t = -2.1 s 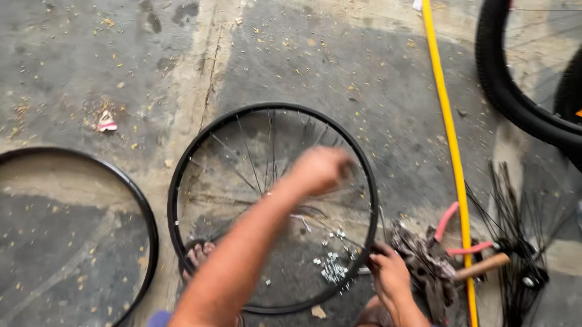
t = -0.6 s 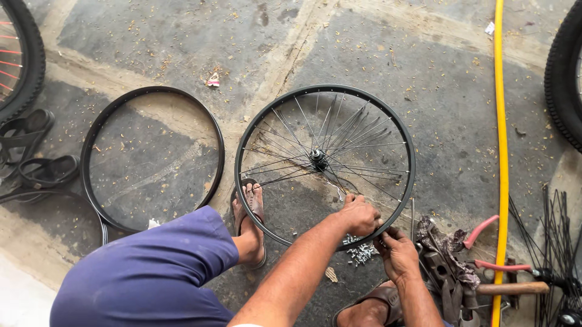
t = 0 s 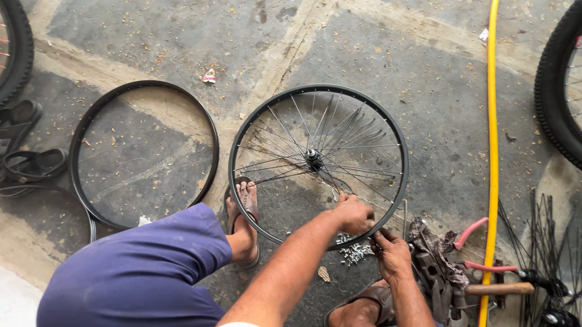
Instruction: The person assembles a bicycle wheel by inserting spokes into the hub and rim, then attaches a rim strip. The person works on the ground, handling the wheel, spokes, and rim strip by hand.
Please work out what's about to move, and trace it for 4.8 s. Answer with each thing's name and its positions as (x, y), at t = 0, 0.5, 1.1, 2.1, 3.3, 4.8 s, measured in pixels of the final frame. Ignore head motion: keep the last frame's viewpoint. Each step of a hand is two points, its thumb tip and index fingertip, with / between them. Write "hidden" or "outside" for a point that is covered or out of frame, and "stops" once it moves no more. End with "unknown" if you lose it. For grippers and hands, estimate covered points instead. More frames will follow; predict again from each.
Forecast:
partly laced black bicycle wheel: (318, 168) (317, 168) (316, 167) (326, 169) (330, 170) (324, 172)
left hand: (382, 226)/(376, 223) (380, 225)/(374, 223) (369, 191)/(353, 178) (380, 219)/(375, 212) (386, 219)/(382, 214) (385, 239)/(394, 219)
right hand: (375, 228)/(373, 224) (373, 230)/(371, 226) (373, 230)/(371, 227) (398, 247)/(400, 244) (402, 249)/(408, 243) (388, 260)/(393, 256)

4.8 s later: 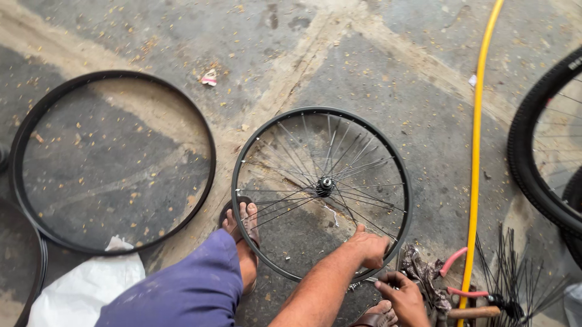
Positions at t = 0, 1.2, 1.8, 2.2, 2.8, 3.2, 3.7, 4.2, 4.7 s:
partly laced black bicycle wheel: (322, 193) (307, 195) (308, 194) (317, 195) (319, 191) (319, 193) (318, 193) (319, 192) (320, 188)
left hand: (383, 267)/(390, 246) (377, 257)/(381, 247) (375, 259)/(381, 247) (379, 247)/(380, 241) (320, 208)/(314, 205) (301, 174)/(304, 173) (293, 172)/(287, 168) (303, 184)/(295, 177) (345, 239)/(337, 241)
right hand: (374, 281)/(377, 277) (330, 290)/(329, 287) (328, 286)/(329, 283) (344, 262)/(339, 274) (353, 248)/(345, 264) (351, 253)/(344, 269) (353, 254)/(344, 269) (347, 249)/(341, 267) (342, 247)/(341, 261)

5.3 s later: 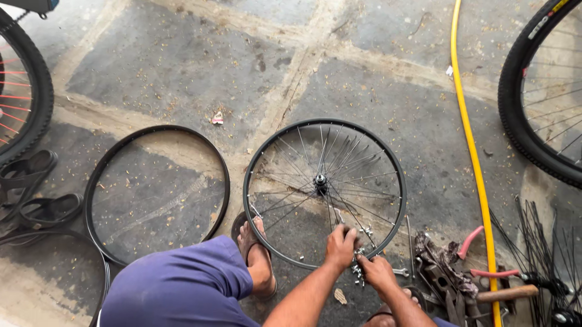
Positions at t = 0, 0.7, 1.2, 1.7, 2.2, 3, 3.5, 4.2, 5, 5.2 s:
partly laced black bicycle wheel: (324, 192) (324, 194) (329, 196) (334, 200) (334, 199) (329, 199) (327, 200) stops
left hand: (361, 219)/(357, 223) (388, 228)/(379, 231) (393, 231)/(384, 236) (393, 235)/(386, 241) (390, 230)/(384, 237) (397, 256)/(398, 246) (397, 255)/(396, 237) (398, 256)/(397, 240) (395, 253)/(397, 239) (394, 249)/(396, 239)
right hand: (355, 250)/(364, 269) (402, 270)/(403, 265) (418, 269)/(419, 264) (415, 267)/(416, 260) (415, 269)/(418, 261) (409, 270)/(412, 264) (402, 273)/(405, 258) (412, 268)/(411, 263) (400, 270)/(397, 268) (399, 269)/(396, 267)

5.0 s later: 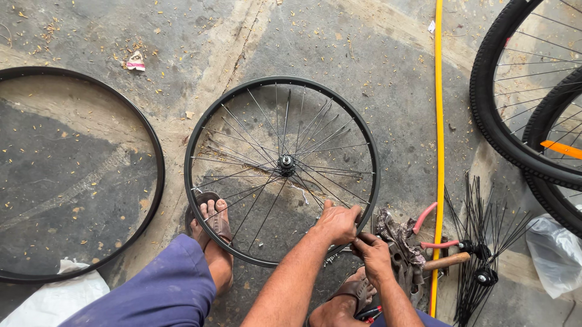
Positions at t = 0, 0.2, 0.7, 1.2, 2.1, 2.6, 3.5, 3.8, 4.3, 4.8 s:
partly laced black bicycle wheel: (283, 170) (282, 170) (281, 169) (285, 164) (297, 165) (294, 164) (291, 165) stops
left hand: (357, 232)/(359, 217) (357, 228)/(359, 217) (352, 187)/(339, 182) (336, 238)/(329, 230) (356, 222)/(350, 219) (355, 219)/(346, 217) (351, 247)/(358, 225) stops
right hand: (354, 237)/(351, 235) (353, 237)/(350, 234) (348, 234)/(345, 229) (352, 227)/(352, 221) (364, 242)/(365, 235) (359, 242)/(361, 236) (349, 246)/(349, 242) (347, 244)/(348, 239) (342, 242)/(343, 235) (341, 241)/(342, 234)

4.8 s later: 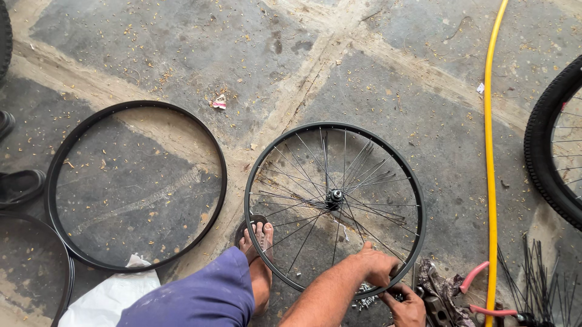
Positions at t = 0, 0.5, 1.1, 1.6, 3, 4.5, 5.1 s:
left hand: (388, 292)/(397, 276) (390, 296)/(396, 279) (390, 246)/(385, 239) (320, 188)/(321, 188) (322, 216)/(306, 209) (400, 260)/(395, 258) (400, 262)/(394, 262)
right hand: (378, 289)/(380, 282) (377, 289)/(381, 283) (380, 274)/(375, 285) (354, 275)/(347, 283) (369, 253)/(364, 266) (409, 289)/(408, 283) (424, 290)/(422, 284)

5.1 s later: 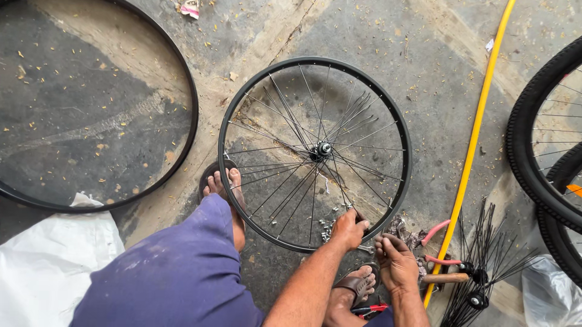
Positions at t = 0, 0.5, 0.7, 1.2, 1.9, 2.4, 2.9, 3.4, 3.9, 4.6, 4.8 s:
partly laced black bicycle wheel: (316, 153) (315, 153) (314, 154) (313, 153) (309, 151) (305, 154) stops
left hand: (374, 216)/(368, 215) (374, 217)/(369, 216) (374, 218)/(368, 216) (375, 216)/(369, 214) (361, 215)/(363, 206) (368, 229)/(361, 220) (371, 229)/(358, 222) (370, 225)/(362, 219) (372, 225)/(362, 222) (370, 222)/(364, 219) (370, 221)/(363, 218)
right hand: (387, 239)/(385, 234) (373, 238)/(375, 232) (368, 238)/(371, 231) (370, 235)/(372, 229) (362, 231)/(364, 224) (355, 231)/(361, 224) (353, 232)/(359, 224) (353, 230)/(357, 222) (355, 231)/(360, 219) (363, 225)/(361, 224) (360, 229)/(359, 224)

